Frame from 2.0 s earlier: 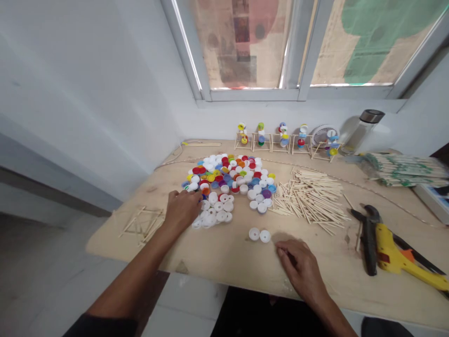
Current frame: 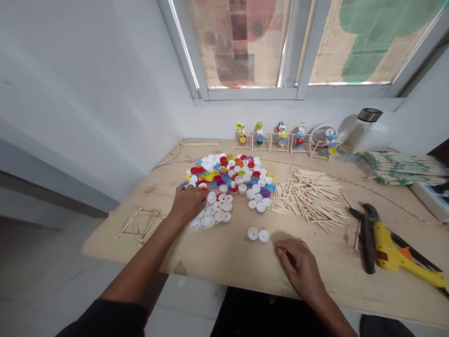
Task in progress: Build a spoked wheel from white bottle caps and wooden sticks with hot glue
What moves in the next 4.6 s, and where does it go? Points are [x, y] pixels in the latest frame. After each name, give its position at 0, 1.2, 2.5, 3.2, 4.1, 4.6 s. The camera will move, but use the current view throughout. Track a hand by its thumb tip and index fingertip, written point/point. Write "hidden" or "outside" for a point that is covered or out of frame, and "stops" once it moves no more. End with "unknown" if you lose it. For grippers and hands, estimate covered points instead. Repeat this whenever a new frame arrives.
yellow hot glue gun: [394, 255] [394, 255] [394, 255] [394, 255] [386, 249] [384, 248]
left hand: [203, 202]/[204, 205] [195, 190]/[197, 193] [253, 245]/[255, 226] [255, 244]/[256, 228] [258, 248]/[261, 232] [262, 244]/[270, 230]
right hand: [280, 251]/[274, 249] [280, 250]/[274, 251] [280, 251]/[274, 251] [295, 249]/[285, 246] [407, 271]/[400, 250] [401, 266]/[392, 246]

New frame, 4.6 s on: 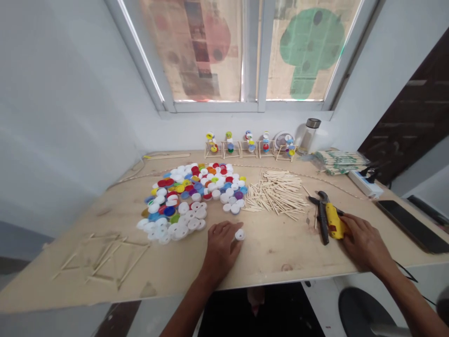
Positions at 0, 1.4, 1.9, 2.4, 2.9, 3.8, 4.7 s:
yellow hot glue gun: [335, 223] [319, 232] [284, 243] [283, 244] [276, 248] [273, 248] [268, 252]
white bottle cap with a hole: [239, 234] [241, 242] [237, 245] [237, 244] stops
left hand: [237, 240]/[243, 226] [241, 244]/[244, 243] [231, 245]/[234, 240] [233, 250]/[235, 241] [236, 247]/[236, 241] stops
right hand: [347, 233]/[340, 220] [314, 240]/[310, 237] [280, 255]/[275, 250] [276, 253]/[272, 251] [269, 254]/[268, 259] [263, 257]/[264, 258] [261, 264]/[269, 268]

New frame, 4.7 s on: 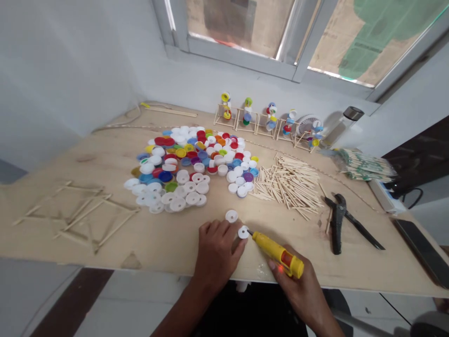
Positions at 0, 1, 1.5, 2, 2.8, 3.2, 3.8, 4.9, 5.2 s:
yellow hot glue gun: [278, 254] [274, 257] [281, 255] [300, 252] [304, 252] [304, 252] [306, 252] [294, 264] [293, 266]
white bottle cap with a hole: [243, 232] [243, 232] [238, 230] [237, 228] stops
short wooden stick: hidden hidden hidden hidden hidden [264, 193] [256, 225] [256, 237] [256, 238]
left hand: [241, 237]/[243, 228] [241, 237]/[242, 230] [236, 234]/[237, 227] [250, 204]/[252, 206] [259, 196]/[255, 201] [264, 196]/[258, 203] [257, 230]/[257, 230] [258, 247]/[254, 242] [258, 247]/[254, 242]
right hand: [269, 267]/[277, 273] [268, 264]/[275, 274] [273, 265]/[277, 270] [292, 258]/[291, 263] [298, 257]/[288, 254] [297, 257]/[288, 251] [298, 258]/[288, 254] [283, 272]/[289, 279] [282, 272]/[291, 281]

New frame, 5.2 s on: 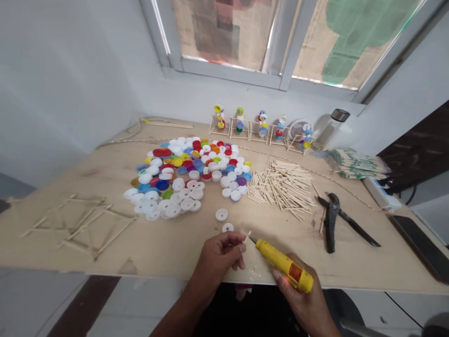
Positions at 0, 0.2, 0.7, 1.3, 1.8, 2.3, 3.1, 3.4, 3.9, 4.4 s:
yellow hot glue gun: [284, 265] [283, 265] [285, 264] [299, 254] stops
short wooden stick: [246, 239] [246, 239] [247, 239] [216, 232] [220, 233] stops
left hand: [248, 247]/[245, 243] [248, 247]/[245, 242] [248, 247]/[246, 243] [214, 242]/[216, 236] stops
right hand: [273, 271]/[282, 281] [273, 272]/[282, 282] [274, 269]/[282, 278] [286, 260]/[284, 254] [283, 261]/[282, 252] stops

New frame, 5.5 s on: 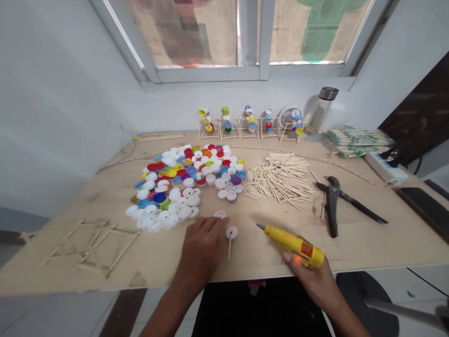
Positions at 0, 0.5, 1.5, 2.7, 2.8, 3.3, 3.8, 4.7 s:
yellow hot glue gun: [295, 247] [294, 247] [294, 245] [295, 246] [296, 247] [272, 264] stops
short wooden stick: [229, 248] [239, 246] [247, 235] stops
short wooden stick: hidden hidden hidden [230, 217] [230, 220] [227, 242] stops
left hand: [220, 234]/[231, 221] [227, 234]/[235, 233] [249, 196]/[249, 203] [230, 218]/[230, 221] [228, 227]/[227, 229] [231, 244]/[229, 248] stops
right hand: [283, 253]/[280, 247] [282, 251]/[279, 246] [284, 252]/[281, 251] [284, 253]/[282, 250] [283, 254]/[283, 251] [262, 272]/[274, 282] [258, 271]/[271, 282] [259, 269]/[273, 281]

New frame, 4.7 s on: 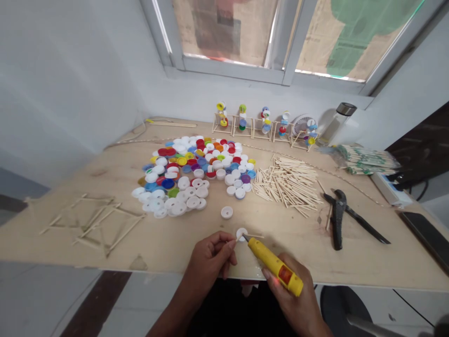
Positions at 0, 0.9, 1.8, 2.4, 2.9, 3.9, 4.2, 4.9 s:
yellow hot glue gun: [275, 266] [275, 265] [292, 259] stops
short wooden stick: [255, 235] [255, 235] [255, 235] [255, 235] [255, 235] [255, 235] [255, 235] [254, 224]
short wooden stick: [236, 241] [236, 241] [232, 232] [232, 233] [233, 233] [231, 232] [234, 238] [242, 252]
left hand: [240, 242]/[237, 246] [239, 244]/[236, 248] [227, 236]/[227, 237] [229, 235]/[229, 238] [229, 235]/[230, 237] [228, 237]/[230, 232] [236, 240]/[244, 229] [247, 247]/[246, 228]
right hand: [265, 270]/[277, 284] [266, 270]/[278, 284] [280, 264]/[276, 264] [280, 264]/[277, 265] [279, 265]/[277, 262] [280, 264]/[278, 268] [280, 264]/[277, 259] [282, 263]/[279, 266]

